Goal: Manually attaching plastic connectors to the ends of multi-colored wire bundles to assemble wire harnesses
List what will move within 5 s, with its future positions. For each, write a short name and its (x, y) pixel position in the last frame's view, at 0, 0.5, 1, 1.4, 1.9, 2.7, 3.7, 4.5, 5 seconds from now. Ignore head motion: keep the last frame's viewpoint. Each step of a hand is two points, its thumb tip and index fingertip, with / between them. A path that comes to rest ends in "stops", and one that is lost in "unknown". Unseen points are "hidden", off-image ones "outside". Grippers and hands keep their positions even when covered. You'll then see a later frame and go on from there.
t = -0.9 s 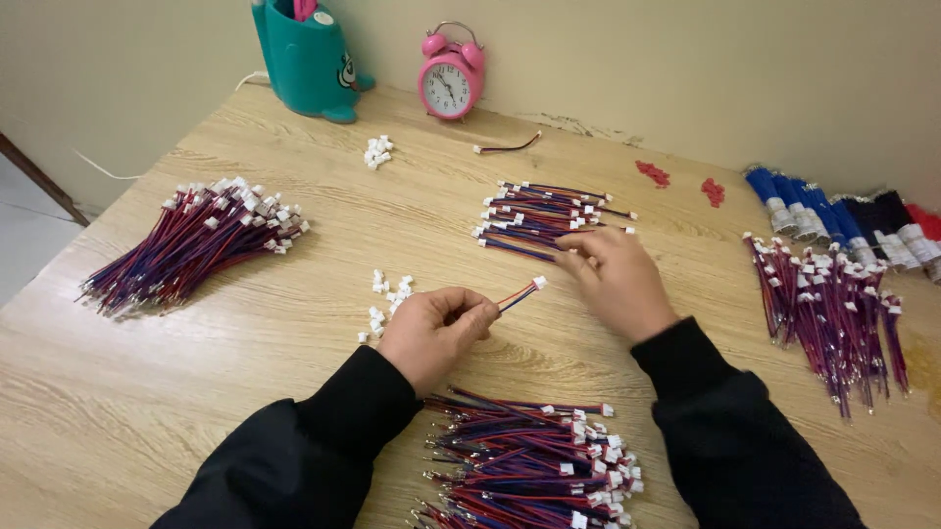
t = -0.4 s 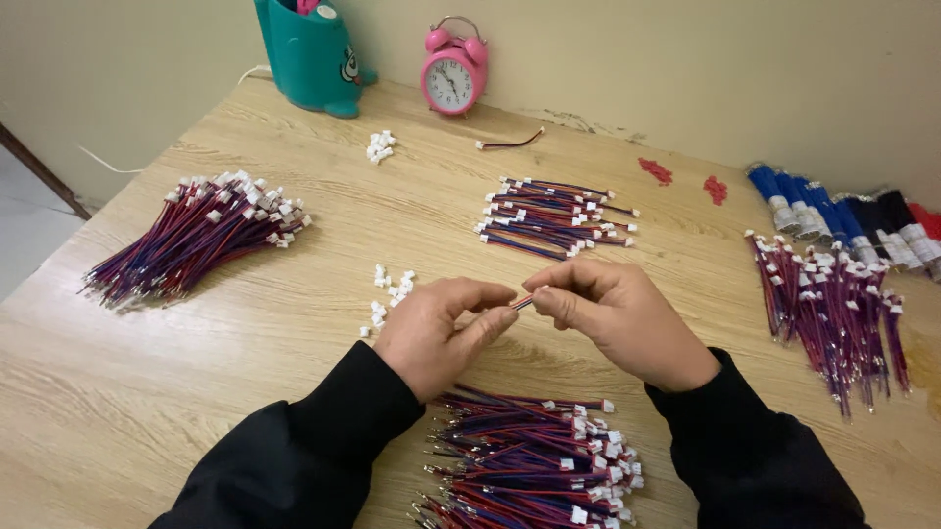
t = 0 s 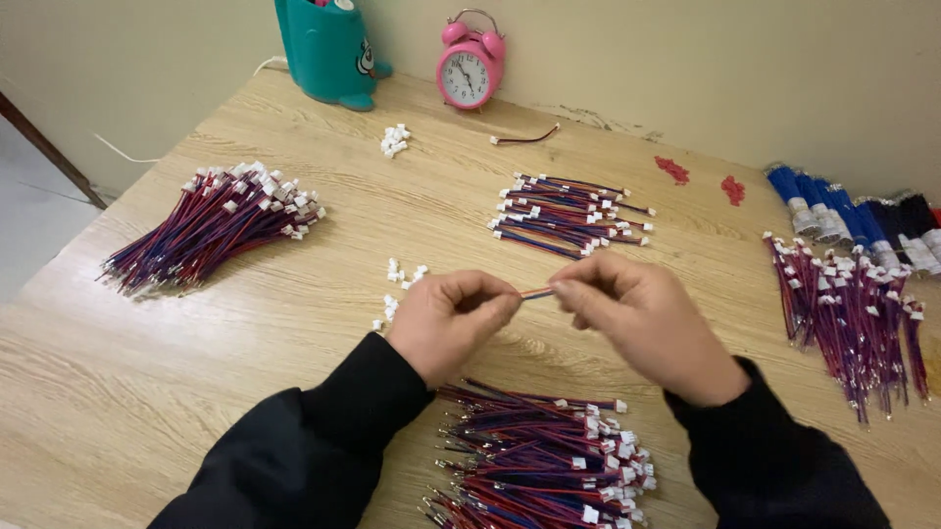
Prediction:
red and blue wire bundle with white plug: (537, 292) (542, 295) (527, 296) (520, 294) (519, 296) (518, 303) stops
left hand: (513, 304)/(518, 299) (492, 304)/(494, 300) (498, 297)/(501, 291) (500, 296)/(500, 295) (505, 292)/(507, 301) (430, 267)/(423, 258) (464, 281)/(453, 276) (499, 291)/(506, 296) (502, 293)/(506, 299)
right hand: (558, 290)/(551, 283) (576, 274)/(572, 244) (539, 295)/(535, 307) (531, 291)/(525, 297) (524, 299)/(518, 306) (525, 305)/(516, 301) (527, 310)/(519, 311) (526, 314)/(529, 318) (530, 314)/(533, 316)

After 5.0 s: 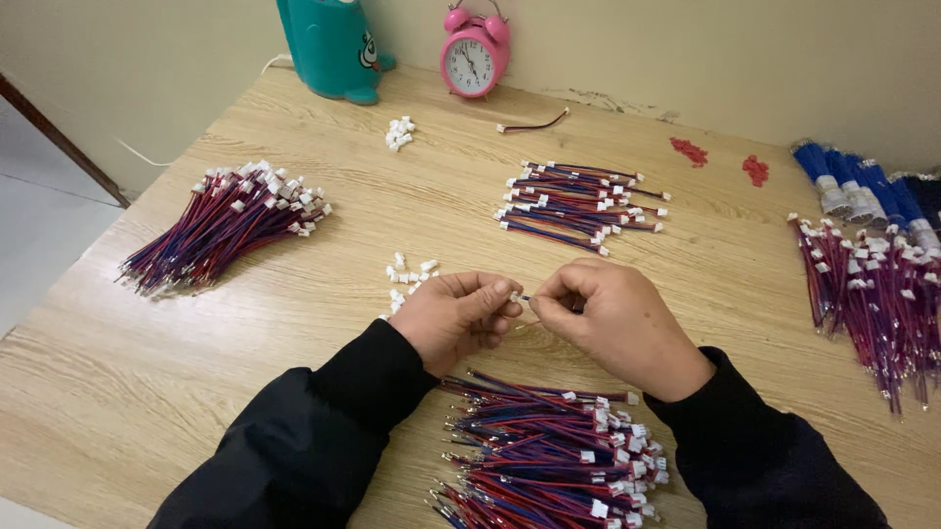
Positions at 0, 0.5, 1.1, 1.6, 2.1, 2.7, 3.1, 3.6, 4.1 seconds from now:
red and blue wire bundle with white plug: (529, 300) (529, 304) (527, 299) (524, 302) (518, 288) (518, 287) (521, 286) (519, 287) (528, 268)
small white plastic connector: (515, 297) (518, 302) (518, 299) (510, 291) (501, 283) (503, 287) (504, 286) hidden hidden
left hand: (509, 285)/(515, 291) (513, 289)/(516, 293) (514, 287)/(514, 290) (516, 287)/(517, 295) (496, 269)/(497, 273) (497, 275)/(499, 263) (500, 276)/(502, 261) (506, 278)/(505, 264) (498, 264)/(500, 256)
right hand: (537, 306)/(541, 308) (536, 306)/(543, 311) (536, 304)/(533, 309) (528, 299)/(524, 303) (517, 305)/(513, 300) (530, 288)/(528, 295) (531, 288)/(532, 292) (522, 288)/(524, 294) (546, 276)/(546, 271)

